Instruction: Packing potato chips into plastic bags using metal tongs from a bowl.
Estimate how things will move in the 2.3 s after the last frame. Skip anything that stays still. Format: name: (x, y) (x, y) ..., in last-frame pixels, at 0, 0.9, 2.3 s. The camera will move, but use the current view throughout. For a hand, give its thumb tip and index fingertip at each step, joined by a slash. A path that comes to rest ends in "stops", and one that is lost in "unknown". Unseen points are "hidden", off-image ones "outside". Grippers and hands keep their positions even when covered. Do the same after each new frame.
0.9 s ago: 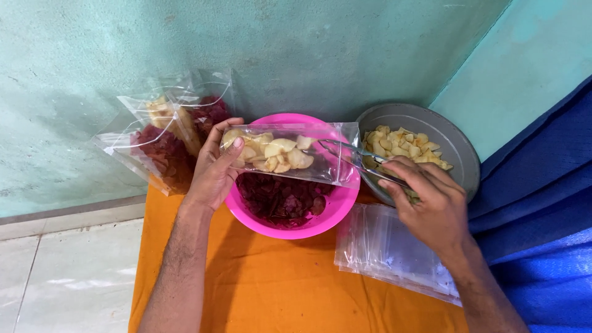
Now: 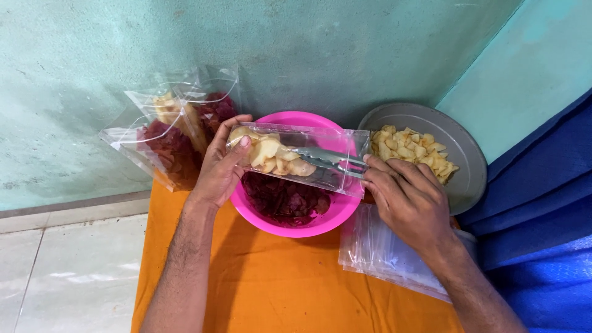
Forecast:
clear plastic bag of yellow chips: (298, 156) (296, 155) (290, 143)
metal tongs: (344, 164) (351, 169) (430, 161)
right hand: (366, 176)/(367, 174) (377, 179)/(381, 190) (441, 180)/(445, 159)

